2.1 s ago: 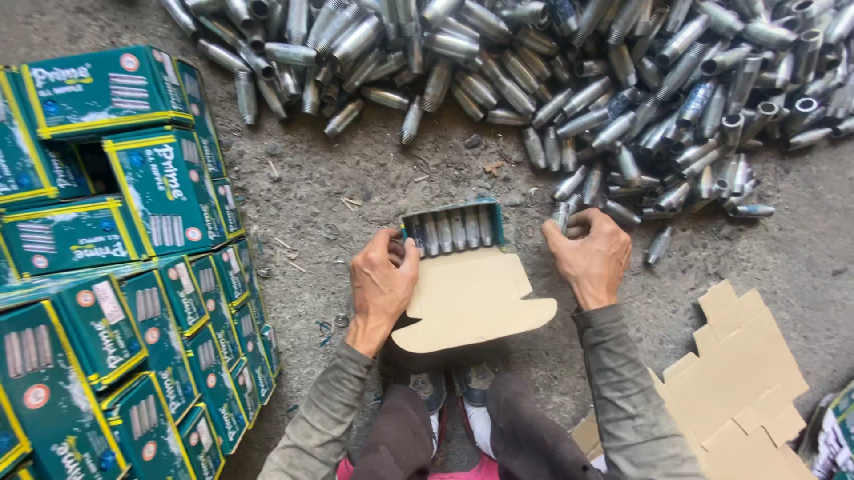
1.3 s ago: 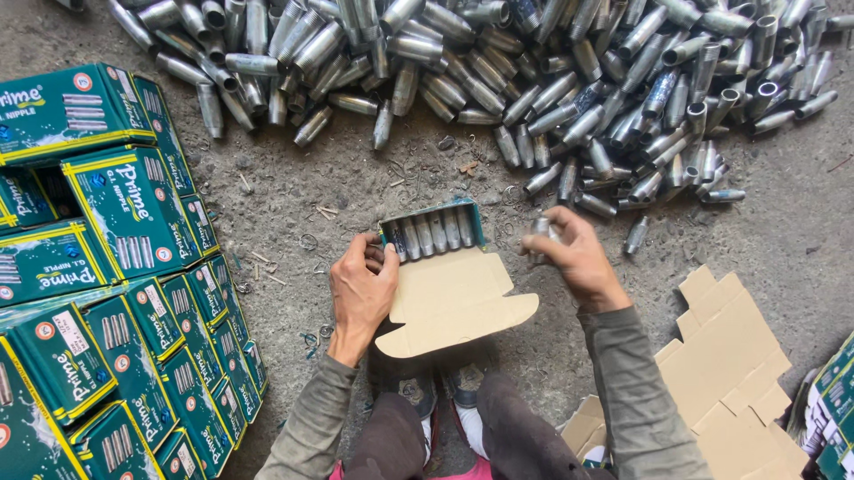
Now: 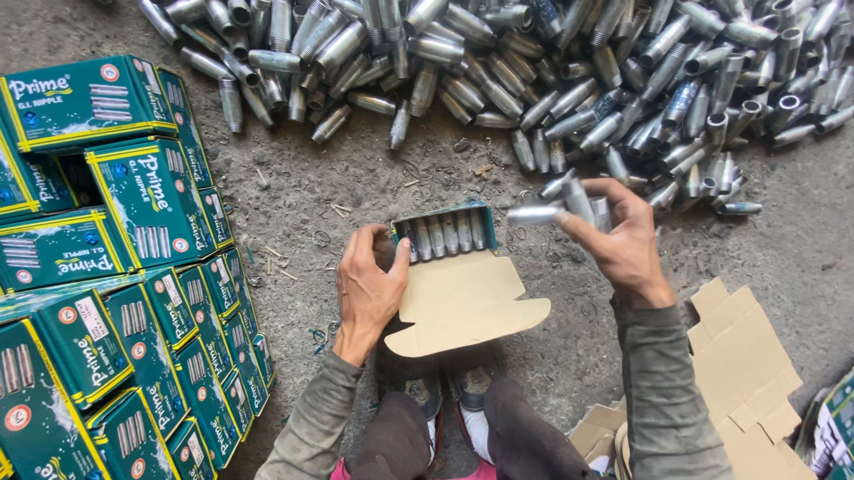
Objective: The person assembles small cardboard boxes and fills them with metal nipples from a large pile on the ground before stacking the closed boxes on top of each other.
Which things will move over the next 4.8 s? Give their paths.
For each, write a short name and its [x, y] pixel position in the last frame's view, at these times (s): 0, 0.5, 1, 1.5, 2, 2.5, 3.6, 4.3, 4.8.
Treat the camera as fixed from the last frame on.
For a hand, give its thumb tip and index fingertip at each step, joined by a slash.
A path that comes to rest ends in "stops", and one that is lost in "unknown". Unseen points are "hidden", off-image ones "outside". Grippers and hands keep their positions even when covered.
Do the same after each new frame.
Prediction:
bunch of metal nipples: [567, 204] [450, 234] [411, 247] [412, 249] [409, 244] [407, 243] [405, 239] stops
bunch of metal nipples: hidden hidden hidden hidden hidden hidden hidden [607, 180] [561, 214]
left hand: [402, 244]/[386, 228] [442, 214]/[446, 209] [392, 217]/[395, 216] [395, 222]/[397, 219] [388, 211]/[393, 209] [346, 210]/[349, 207] [423, 232]/[389, 209] [442, 248]/[400, 213] [440, 252]/[400, 217]
right hand: [551, 223]/[568, 190] [466, 249]/[462, 193] [439, 262]/[433, 229] [443, 254]/[449, 232] [433, 246]/[449, 224] [439, 249]/[437, 230] [443, 243]/[437, 225] [590, 185]/[606, 172] [548, 227]/[557, 210]

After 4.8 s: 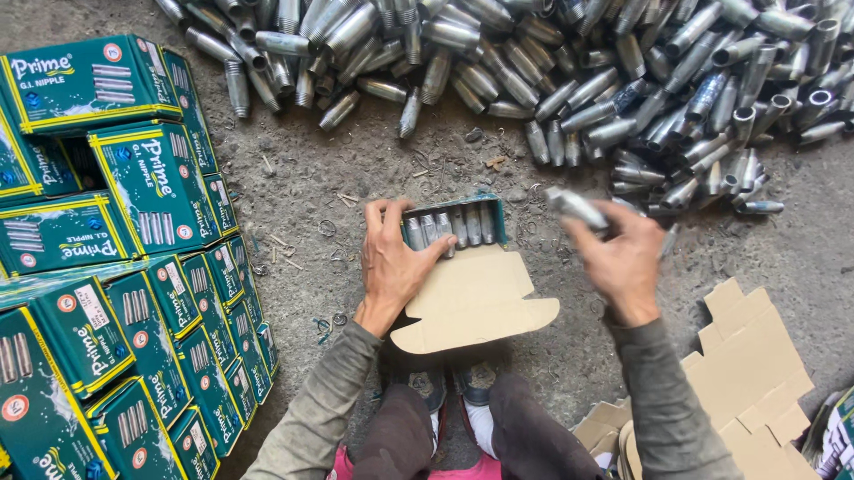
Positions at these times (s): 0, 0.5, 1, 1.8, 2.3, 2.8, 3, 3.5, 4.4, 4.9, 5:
small green cardboard box: [458, 248] [454, 251] [462, 249] [455, 252] [446, 239] [445, 230] [445, 222] [449, 240] stops
bunch of metal nipples: [580, 209] [475, 228] [478, 222] [468, 226] [468, 226] [468, 226] hidden hidden hidden hidden hidden
left hand: [454, 245]/[413, 208] [451, 241]/[413, 206] [472, 218]/[438, 190] [409, 276]/[390, 209] [429, 272]/[405, 200] [406, 263]/[408, 253] [401, 224]/[387, 224] [411, 273]/[389, 229] [423, 248]/[376, 215] [416, 273]/[399, 211] [416, 274]/[400, 215]
right hand: [566, 222]/[576, 204] [485, 242]/[490, 241] [507, 228]/[498, 215] [537, 224]/[535, 198] [477, 274]/[485, 185] [497, 249]/[493, 240] [496, 217]/[506, 208] [494, 258]/[506, 208] [476, 247]/[505, 210] [496, 263]/[495, 223] [500, 265]/[494, 227]

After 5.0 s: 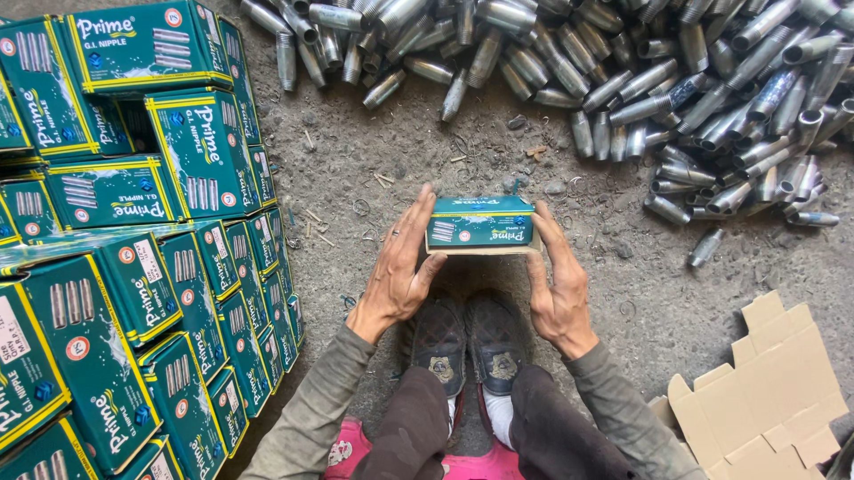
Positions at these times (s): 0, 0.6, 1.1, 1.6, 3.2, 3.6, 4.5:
small green cardboard box: [479, 224] [478, 221] [481, 224] [482, 219] outside outside hidden
small green cardboard box: [765, 391] [765, 391] [765, 391] [765, 391] hidden hidden [802, 437]
left hand: [449, 257]/[436, 196] [445, 247]/[434, 191] [444, 247]/[433, 192] [444, 211]/[441, 199] unknown
right hand: [535, 254]/[532, 215] [532, 255]/[523, 220] [535, 252]/[537, 205] [532, 202]/[526, 194] [95, 162]/outside [89, 152]/outside [739, 330]/[795, 303]

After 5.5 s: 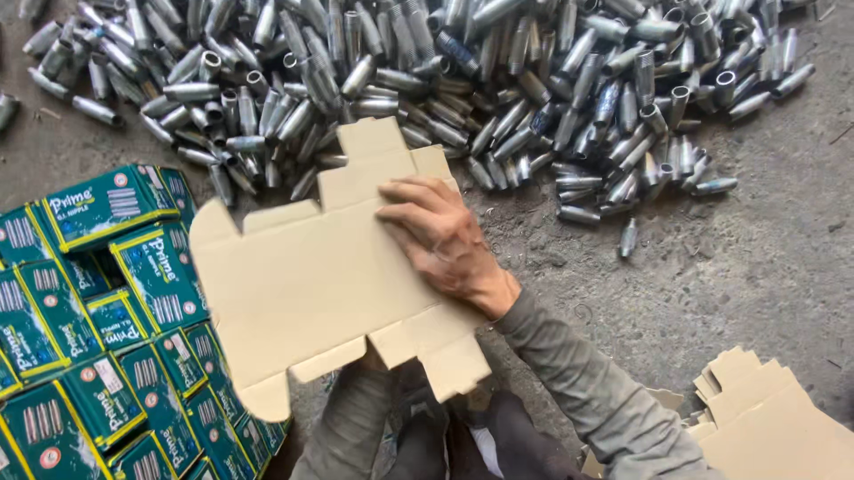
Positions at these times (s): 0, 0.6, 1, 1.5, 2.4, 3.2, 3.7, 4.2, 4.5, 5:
small green cardboard box: [354, 260] [348, 242] [297, 263] [317, 251] [380, 299] [401, 310] [422, 291] [438, 297] stops
left hand: [404, 234]/[438, 219] [355, 236]/[377, 237] [331, 267]/[353, 259] [342, 280]/[355, 268] [334, 346]/[350, 315] [360, 229]/[406, 232] [375, 264]/[366, 235] [406, 276]/[392, 268] stops
right hand: [387, 223]/[376, 214] [326, 337]/[303, 273] [387, 279]/[416, 239] [442, 274]/[419, 237] [432, 209]/[387, 220] [425, 271]/[414, 250] [440, 259]/[432, 247] [638, 123]/[694, 140] [607, 123]/[675, 125] [605, 133]/[677, 123]

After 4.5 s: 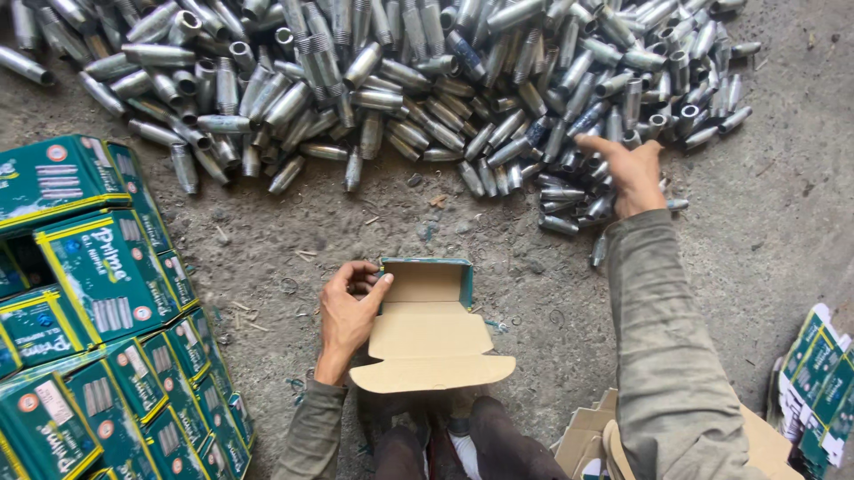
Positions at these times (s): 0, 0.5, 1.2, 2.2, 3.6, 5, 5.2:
small green cardboard box: [427, 300] [429, 300] [428, 303] [431, 323] [426, 304] [417, 290] [416, 288]
large bunch of metal nipples: hidden [637, 169] [615, 160] [434, 220] [426, 297] [411, 269] [409, 268]
left hand: [389, 278]/[375, 271] [391, 281]/[375, 275] [389, 285]/[375, 276] [355, 189]/[434, 182] [384, 293]/[373, 278] [385, 282]/[358, 264] [388, 278]/[356, 263]
right hand: [585, 140]/[639, 148] [580, 149]/[641, 147] [563, 159]/[638, 133] [388, 252]/[429, 151] [399, 318]/[406, 283] [446, 263]/[447, 245] [445, 266]/[442, 250]

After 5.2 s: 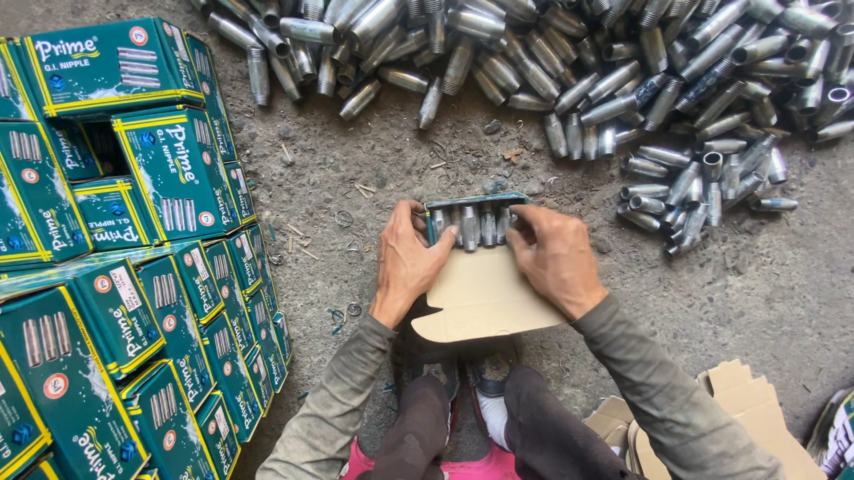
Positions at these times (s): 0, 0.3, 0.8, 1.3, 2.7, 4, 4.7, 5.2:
bunch of metal nipples: hidden hidden hidden hidden hidden hidden [620, 207] [643, 218]
left hand: [454, 233]/[422, 211] [479, 234]/[432, 193] [452, 232]/[432, 199] [457, 235]/[432, 199] [473, 238]/[437, 203] [472, 231]/[442, 196] [456, 229]/[437, 200] [455, 227]/[440, 203]
right hand: [514, 231]/[514, 214] [518, 230]/[519, 219] [496, 230]/[529, 178] [498, 228]/[544, 171] [483, 235]/[525, 176] [585, 217]/[607, 189] [626, 218]/[625, 195] [649, 220]/[636, 192]

